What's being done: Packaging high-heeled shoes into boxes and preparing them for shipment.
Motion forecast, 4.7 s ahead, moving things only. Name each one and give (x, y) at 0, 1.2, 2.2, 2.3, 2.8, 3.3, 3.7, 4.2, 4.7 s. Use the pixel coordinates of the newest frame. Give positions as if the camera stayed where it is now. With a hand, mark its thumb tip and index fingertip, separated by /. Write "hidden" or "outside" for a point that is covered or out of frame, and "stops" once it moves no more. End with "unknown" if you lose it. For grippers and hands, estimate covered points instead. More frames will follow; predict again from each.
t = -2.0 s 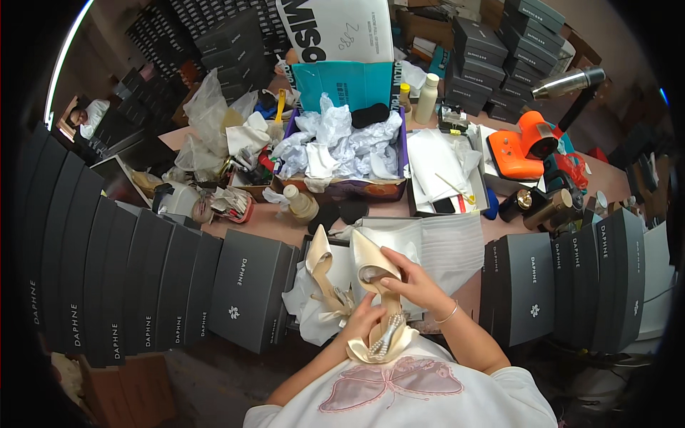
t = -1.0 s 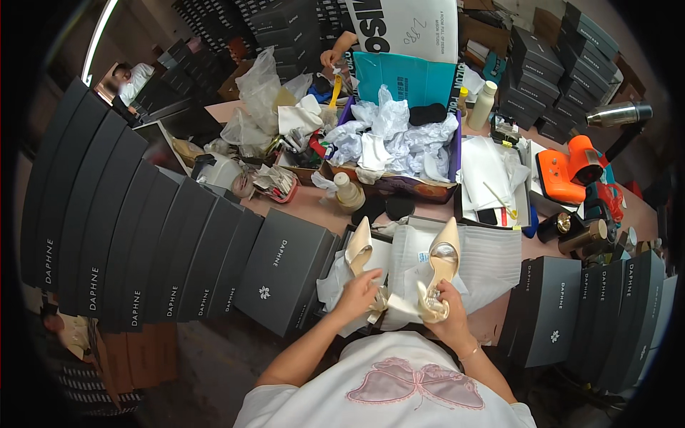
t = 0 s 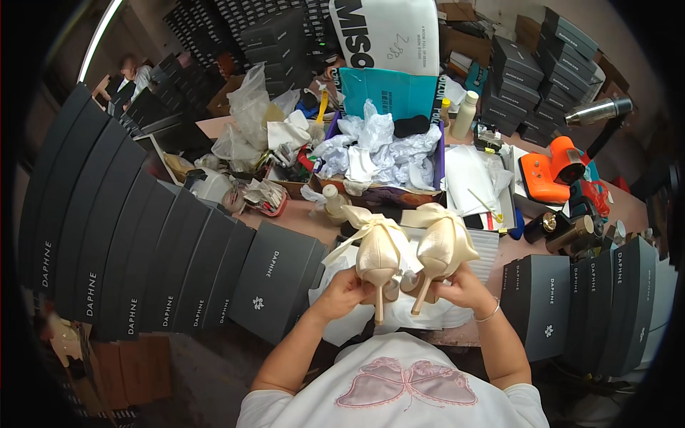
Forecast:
cream satin high-heeled shoe: (441, 251) (440, 284) (383, 340) (384, 343) (387, 341) (382, 311) (381, 326) (381, 329) (384, 292)
cream satin high-heeled shoe: (377, 255) (374, 279) stops
left hand: (375, 285)/(382, 275) (408, 321)/(396, 282) (430, 360)/(424, 331) (435, 365)/(427, 333) (437, 359)/(430, 328) (410, 348)/(426, 309) (418, 360)/(420, 314) (428, 357)/(425, 317) (387, 333)/(423, 291)
right hand: (428, 287)/(423, 269) (430, 308)/(430, 296) (450, 368)/(452, 359) (456, 368)/(454, 361) (462, 358)/(452, 356) (423, 371)/(441, 353) (443, 374)/(447, 357) (462, 358)/(448, 354) (398, 352)/(407, 339)

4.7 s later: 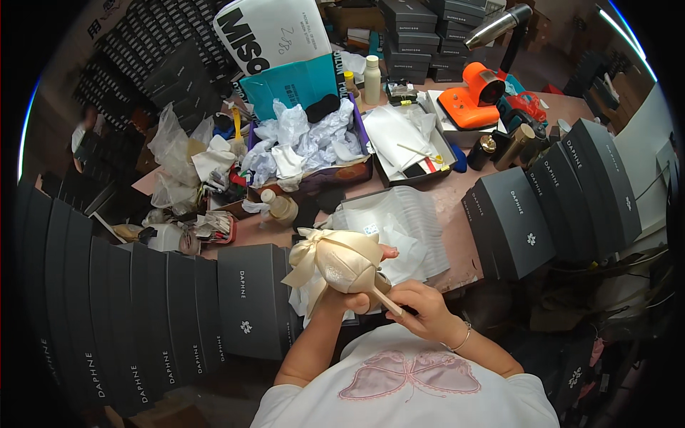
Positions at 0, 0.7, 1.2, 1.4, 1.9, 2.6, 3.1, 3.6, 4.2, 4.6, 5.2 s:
cream satin high-heeled shoe: (349, 265) (421, 288) (442, 242) (442, 242) (460, 226) (452, 234) stops
cream satin high-heeled shoe: (334, 258) (334, 258) (319, 254) (323, 261) (346, 254) (382, 246) (408, 239) (411, 239) (413, 241) (388, 236) (382, 243)
left hand: (364, 300)/(381, 247) (437, 299)/(421, 251) (327, 270)/(321, 269) (330, 274)/(328, 273) (331, 252)/(358, 253) (371, 251)/(385, 251) (404, 251)/(410, 252) (407, 248)/(412, 253) (408, 247)/(413, 254) (370, 228)/(384, 230) (378, 242)/(377, 231)
right hand: (387, 315)/(388, 300) (445, 296)/(449, 264) (460, 281)/(464, 251) (467, 269)/(456, 244) (462, 245)/(454, 238) (453, 225)/(447, 233) (423, 286)/(421, 279) (454, 267)/(447, 260) (432, 262)/(437, 259) (442, 287)/(449, 240) (420, 282)/(400, 259)

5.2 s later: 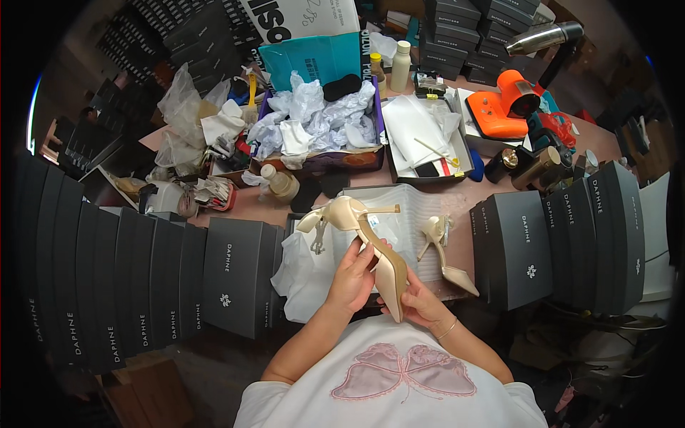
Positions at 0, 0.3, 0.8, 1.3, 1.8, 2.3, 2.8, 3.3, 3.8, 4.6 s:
cream satin high-heeled shoe: (371, 248) (372, 236) (382, 267) (414, 267) (477, 252) (414, 260) (399, 248) (391, 257) (373, 267) (361, 284)
white translucent dust bag: (389, 244) (389, 244) (389, 244) (389, 244) (381, 185) (378, 200) (392, 229) (380, 248) (385, 252) (353, 291)
left hand: (369, 245)/(372, 230) (377, 263)/(376, 239) (355, 269)/(366, 254) (377, 263)/(371, 245) (364, 194)/(367, 188) (371, 242)/(376, 230) (398, 289)/(419, 278) (392, 301)/(409, 286) (353, 270)/(351, 262) (307, 303)/(326, 290)
right hand: (404, 294)/(391, 263) (440, 254)/(449, 201) (405, 304)/(418, 270) (417, 322)/(419, 277) (502, 288)/(467, 267) (423, 279)/(412, 252) (380, 264)/(380, 239) (380, 276)/(381, 249) (408, 290)/(412, 281) (343, 348)/(330, 338)

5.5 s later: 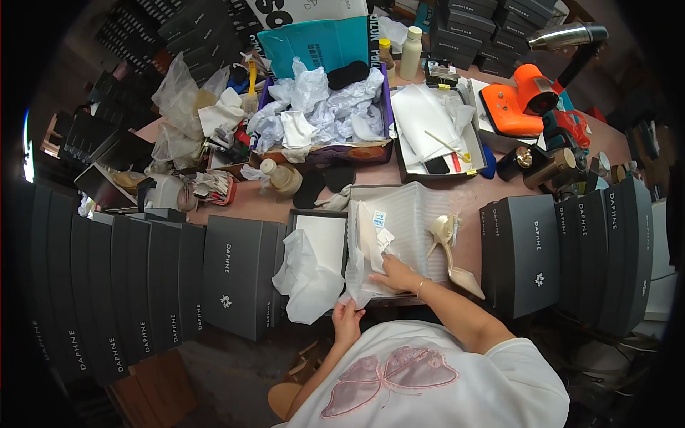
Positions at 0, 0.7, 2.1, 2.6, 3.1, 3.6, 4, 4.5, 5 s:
cream satin high-heeled shoe: (451, 257) (451, 257) (402, 290) (382, 269) (425, 263) (428, 270) (417, 256) (394, 273) (392, 279)
white translucent dust bag: (307, 276) (307, 276) (307, 276) (307, 276) (312, 280) (344, 200) (369, 232) (395, 239) (347, 271)
left hand: (352, 304)/(355, 301) (332, 283)/(339, 279) (383, 258)/(409, 255) (359, 229)/(388, 214) (312, 252)/(295, 242) (327, 217)/(324, 221) (404, 292)/(401, 287) (394, 310)/(405, 304) (390, 310)/(389, 309)
right hand: (378, 267)/(380, 261) (379, 266)/(388, 258) (404, 293)/(417, 261) (407, 331)/(421, 292) (427, 327)/(435, 302) (438, 332)/(444, 305) (414, 324)/(426, 301) (402, 337)/(412, 315) (402, 339)/(413, 319)

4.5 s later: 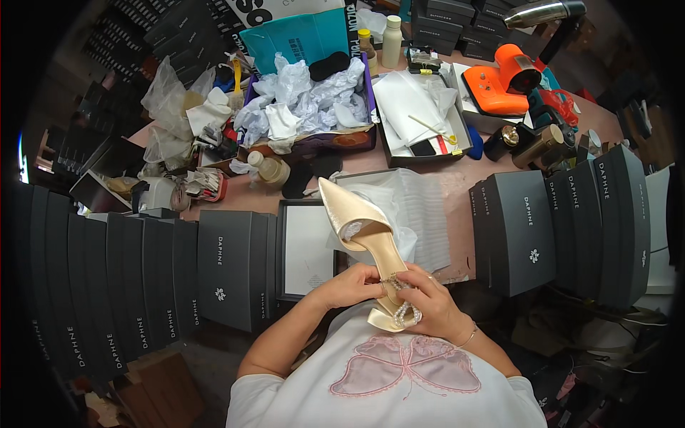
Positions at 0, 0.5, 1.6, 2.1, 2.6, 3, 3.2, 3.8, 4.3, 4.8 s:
cream satin high-heeled shoe: (379, 251) (378, 257) (379, 255) (400, 249) (389, 239) (402, 247) (401, 229) (421, 228) (411, 225) (425, 217)
white translucent dust bag: (380, 219) (336, 255) (335, 255) (346, 256) (330, 216) (334, 230) (369, 195) (397, 206) (399, 215) (423, 203)
left hand: (385, 292)/(396, 285) (381, 292)/(381, 291) (381, 286)/(379, 286) (328, 259)/(331, 252) (295, 261)/(304, 235) (361, 281)/(375, 250) (358, 265)/(372, 237) (376, 280)/(383, 259) (430, 303)/(426, 288) (422, 280)/(424, 256)
right hand: (394, 317)/(402, 294) (395, 320)/(403, 298) (394, 318)/(405, 299) (434, 299)/(438, 281) (419, 224)/(391, 227) (445, 238)/(411, 235) (431, 268)/(411, 247) (433, 259)/(426, 239) (421, 253)/(419, 235) (423, 255)/(424, 235)

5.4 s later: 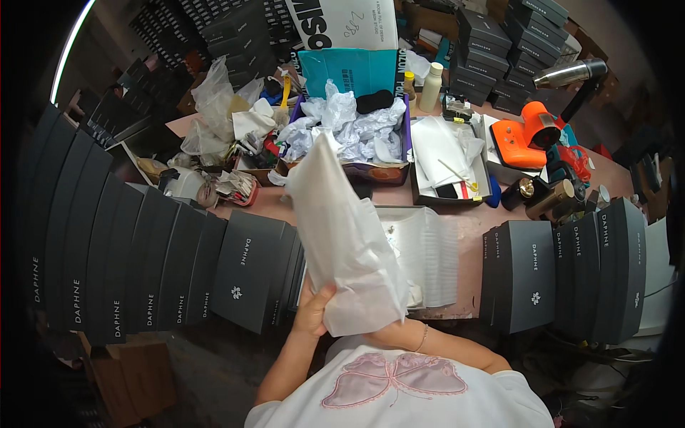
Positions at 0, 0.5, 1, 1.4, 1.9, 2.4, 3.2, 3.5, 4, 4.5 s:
cream satin high-heeled shoe: (348, 241) (382, 272) (403, 256) (402, 255) hidden hidden hidden hidden hidden hidden
white translucent dust bag: (348, 241) (380, 275) (401, 257) (400, 258) hidden hidden hidden hidden hidden hidden
gray shoebox base: (396, 260) (396, 260) (396, 260) (396, 260) (396, 260) (385, 270) (496, 273) (527, 276) stops
gray DAPHNE shoebox lid: (310, 273) (310, 273) (310, 273) (331, 264) (339, 266) (386, 263) (498, 269) (551, 276) stops
white ribbed foam sheet: (428, 257) (428, 257) (428, 257) (432, 244) (392, 259) hidden hidden hidden hidden hidden
closed gray DAPHNE shoebox: (252, 270) (252, 270) (252, 270) (252, 270) (252, 270) (252, 270) (252, 270) (252, 270) (288, 281) (413, 268)
left hand: (331, 284)/(326, 263) (354, 255)/(351, 225) (414, 263)/(402, 260) (366, 278)/(352, 264) (339, 321)/(344, 307) (363, 292)/(356, 275) (445, 326)/(449, 294) (397, 328)/(400, 307) (276, 302)/(253, 282) (380, 286)/(381, 288)
right hand: (355, 323)/(347, 295) (404, 303)/(405, 275) (418, 307)/(418, 295) (407, 279)/(416, 253) (399, 277)/(406, 256) (408, 270)/(411, 272) (527, 294)/(528, 275) (462, 296)/(466, 276) (316, 289)/(332, 271) (454, 269)/(444, 274)

